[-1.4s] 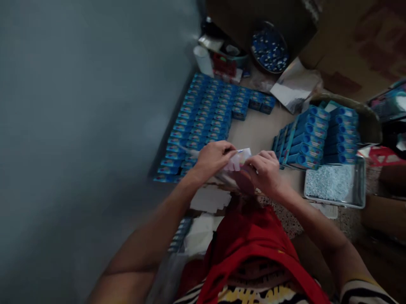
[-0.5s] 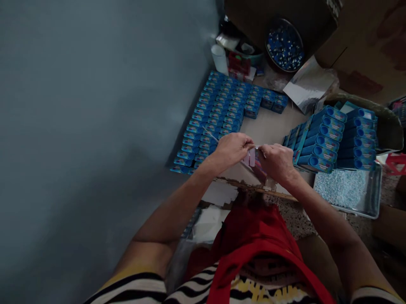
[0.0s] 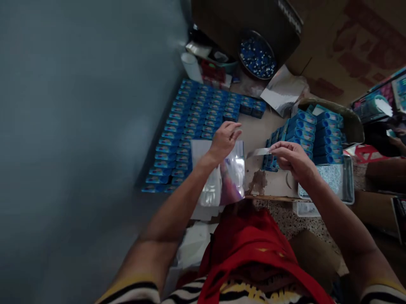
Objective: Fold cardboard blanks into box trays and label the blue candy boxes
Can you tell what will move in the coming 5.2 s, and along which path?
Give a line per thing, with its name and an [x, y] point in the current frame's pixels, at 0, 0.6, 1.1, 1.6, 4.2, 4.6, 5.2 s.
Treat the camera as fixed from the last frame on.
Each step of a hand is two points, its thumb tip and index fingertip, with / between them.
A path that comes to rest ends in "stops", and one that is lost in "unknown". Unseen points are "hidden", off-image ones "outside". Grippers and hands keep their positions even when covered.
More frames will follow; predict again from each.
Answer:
holographic sticker sheet: [219, 173] [219, 173] [219, 173] [219, 173] [233, 185] [237, 183] [234, 186]
silver label strip: [261, 152] [297, 136] [301, 115] stops
silver label strip: hidden [315, 155] [313, 131] [325, 122] [301, 124] stops
left hand: [244, 129]/[244, 131] [298, 130]/[288, 128] [297, 113]/[296, 106] [290, 115]/[284, 113] [215, 186]/[202, 182] [226, 188]/[222, 181] [217, 185]/[215, 184]
right hand: [271, 151]/[273, 154] [303, 132]/[308, 140] [306, 118]/[310, 121] [316, 100]/[325, 109] unknown

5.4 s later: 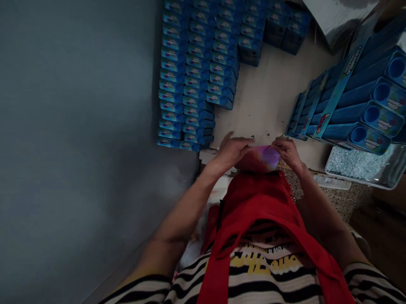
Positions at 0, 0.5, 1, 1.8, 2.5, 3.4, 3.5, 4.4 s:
holographic sticker sheet: [258, 158] [263, 159] [257, 169] [253, 149] [256, 140] [326, 153] stops
silver label strip: hidden hidden hidden hidden [273, 153] [396, 74] [391, 71] [397, 76]
left hand: [248, 148]/[249, 148] [260, 151]/[259, 152] [237, 143]/[234, 147] [226, 132]/[229, 133] [243, 116]/[241, 112] outside/[376, 63] [403, 49]/[370, 61] outside
right hand: [272, 146]/[272, 151] [276, 148]/[278, 153] [283, 147]/[283, 151] [227, 138]/[223, 129] [281, 159]/[281, 163] outside [405, 74]/[404, 88] outside

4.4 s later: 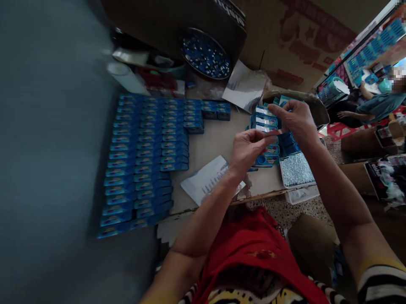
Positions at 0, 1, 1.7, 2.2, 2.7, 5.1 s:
silver label strip: [273, 133] [259, 137] [263, 138] stops
left hand: [278, 134]/[265, 136] [260, 135]/[248, 137] [239, 144]/[233, 147] [199, 186]/[192, 178] [188, 182]/[189, 182] [256, 145]/[247, 149]
right hand: [266, 102]/[281, 114] [265, 135]/[274, 131] [271, 136]/[279, 133] [230, 198]/[225, 185] [198, 181]/[193, 175] [266, 145]/[270, 150]

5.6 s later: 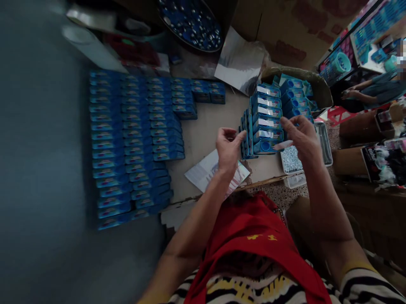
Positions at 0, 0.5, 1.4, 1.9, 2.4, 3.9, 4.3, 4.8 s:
holographic sticker sheet: [213, 173] [213, 173] [213, 173] [213, 173] [213, 173] [216, 186] [206, 178] [203, 172]
tray of six blue candy boxes: [266, 121] [266, 121] [267, 119] [206, 115] [210, 122] stops
silver label strip: [265, 90] [265, 90] [265, 90] [197, 84] [207, 104] stops
silver label strip: [265, 101] [265, 101] [265, 101] [199, 98] [208, 111] stops
silver label strip: [265, 111] [265, 111] [265, 111] [199, 109] [208, 117] stops
silver label strip: [266, 122] [266, 122] [266, 122] [200, 121] [208, 124] stops
silver label strip: [266, 133] [266, 133] [266, 133] [204, 135] [208, 130] stops
silver label strip: [283, 145] [267, 150] [266, 147] [201, 146] [209, 137] stops
silver label strip: hidden hidden hidden hidden hidden hidden [220, 173] [239, 152]
left hand: [246, 129]/[238, 133] [262, 145]/[254, 153] [256, 124]/[250, 118] [202, 118]/[203, 110] [198, 141]/[194, 136] [193, 180]/[196, 182] [197, 165]/[197, 164] [236, 149]/[233, 154]
right hand: [277, 117]/[286, 125] [272, 141]/[285, 132] [271, 140]/[271, 127] unknown

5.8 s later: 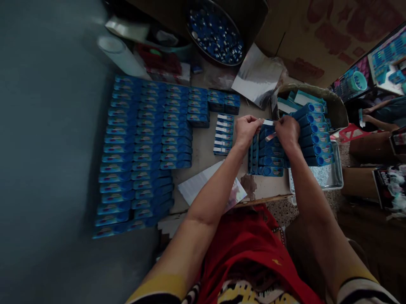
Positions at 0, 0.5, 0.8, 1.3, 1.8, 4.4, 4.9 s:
holographic sticker sheet: [209, 186] [209, 186] [209, 186] [209, 186] [209, 186] [215, 191] [209, 203]
silver label strip: [271, 137] [271, 138] [270, 137] [271, 137] [269, 133] [263, 144] [263, 144]
left hand: [264, 119]/[259, 122] [265, 121]/[259, 125] [267, 120]/[262, 126] [274, 137]/[268, 141] [266, 129]/[261, 135] [205, 180]/[200, 172] [200, 178]/[203, 178]
right hand: [277, 122]/[276, 124] [276, 123]/[278, 124] [280, 125]/[283, 120] [283, 118]/[285, 112] [279, 133]/[286, 122] [234, 201]/[235, 200] [204, 180]/[199, 175]

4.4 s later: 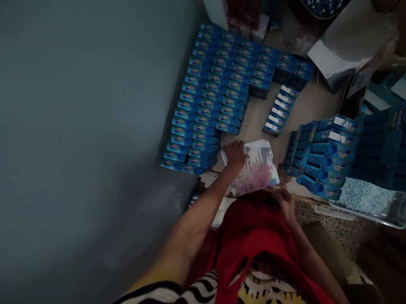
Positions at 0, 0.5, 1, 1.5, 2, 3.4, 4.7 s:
holographic sticker sheet: [252, 168] [246, 177] [245, 171] [241, 170] [241, 170] [241, 170] [247, 172]
silver label strip: hidden hidden [256, 174] [288, 184] [336, 155] [334, 151] [334, 151]
silver label strip: hidden hidden hidden hidden [341, 182] [345, 175] [332, 165]
left hand: [247, 154]/[244, 145] [243, 151]/[246, 151] [243, 150]/[245, 149] [282, 178]/[274, 173] [334, 150]/[322, 154] [346, 174]/[324, 172] [250, 152]/[248, 152]
right hand: [268, 187]/[269, 185] [247, 154]/[244, 147] [255, 176]/[255, 175] [292, 188]/[294, 191] [346, 156]/[344, 161] [359, 171]/[368, 163] [282, 188]/[278, 180]

